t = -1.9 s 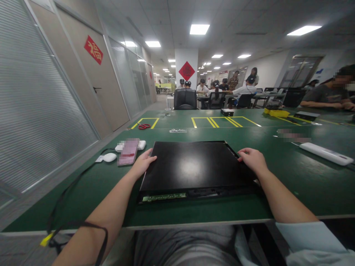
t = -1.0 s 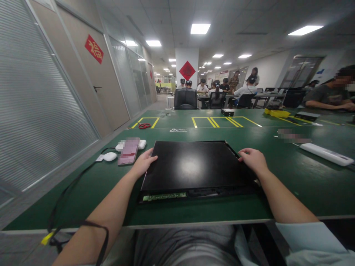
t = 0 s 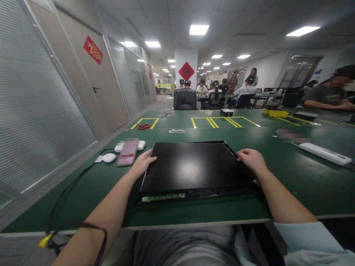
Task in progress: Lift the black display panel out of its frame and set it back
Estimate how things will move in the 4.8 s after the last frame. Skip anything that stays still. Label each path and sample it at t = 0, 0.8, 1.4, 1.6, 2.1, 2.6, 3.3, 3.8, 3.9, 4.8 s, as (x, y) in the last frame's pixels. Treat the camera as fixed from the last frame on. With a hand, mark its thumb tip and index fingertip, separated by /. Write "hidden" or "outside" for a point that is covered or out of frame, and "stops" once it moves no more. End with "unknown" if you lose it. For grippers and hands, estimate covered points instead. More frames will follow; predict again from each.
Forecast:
left hand: (157, 158)/(156, 149) (157, 156)/(156, 152) (157, 159)/(156, 156) (156, 159)/(156, 156) (158, 161)/(155, 157) (156, 161)/(154, 153) (151, 162)/(154, 159) unknown

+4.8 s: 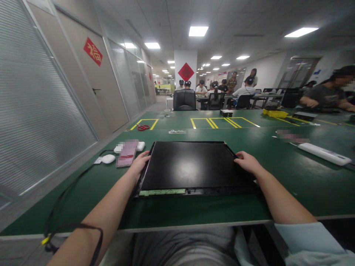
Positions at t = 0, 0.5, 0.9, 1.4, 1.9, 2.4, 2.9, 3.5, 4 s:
black display panel: (193, 163) (193, 161) (193, 160) (192, 159) (193, 157) (196, 156) (196, 152) (200, 152) hidden
left hand: (153, 157)/(150, 151) (154, 155)/(150, 150) (154, 151)/(153, 149) (155, 154)/(156, 147) (156, 155)/(156, 144) (153, 153)/(155, 145) (156, 155)/(155, 144) (157, 156)/(159, 151) (157, 153)/(159, 152)
right hand: (235, 160)/(235, 157) (235, 160)/(235, 157) (235, 160)/(235, 157) (234, 159)/(234, 153) (233, 155)/(232, 156) (236, 151)/(235, 147) (239, 149)/(235, 137) (247, 144)/(235, 145) unknown

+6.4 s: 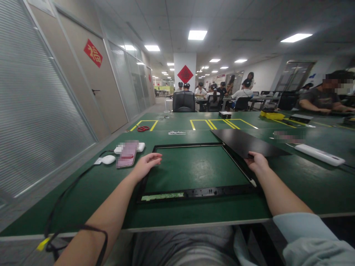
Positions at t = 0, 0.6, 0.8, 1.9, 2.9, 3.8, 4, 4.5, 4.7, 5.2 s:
black display panel: hidden (247, 143) (246, 143) (212, 145) (203, 149) (204, 147) (204, 146) (197, 151) (193, 156) (191, 160)
left hand: (161, 159)/(161, 157) (162, 160)/(161, 157) (162, 160)/(161, 157) (158, 156)/(156, 150) (157, 156)/(156, 149) (155, 154)/(152, 148) (153, 153)/(151, 148) (147, 150)/(153, 150) (150, 154)/(151, 152) (150, 154)/(150, 151)

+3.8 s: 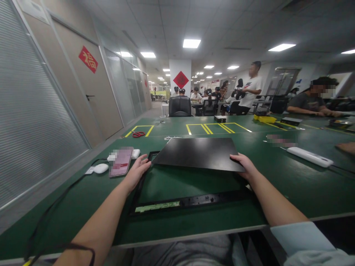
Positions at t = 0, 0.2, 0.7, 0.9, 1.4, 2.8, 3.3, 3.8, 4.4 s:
black display panel: (200, 153) (200, 152) (193, 157) (189, 163) (187, 166) (188, 169) stops
left hand: (150, 161)/(147, 155) (148, 160)/(146, 155) (142, 158)/(148, 157) (145, 162)/(146, 159) (145, 162)/(145, 158) unknown

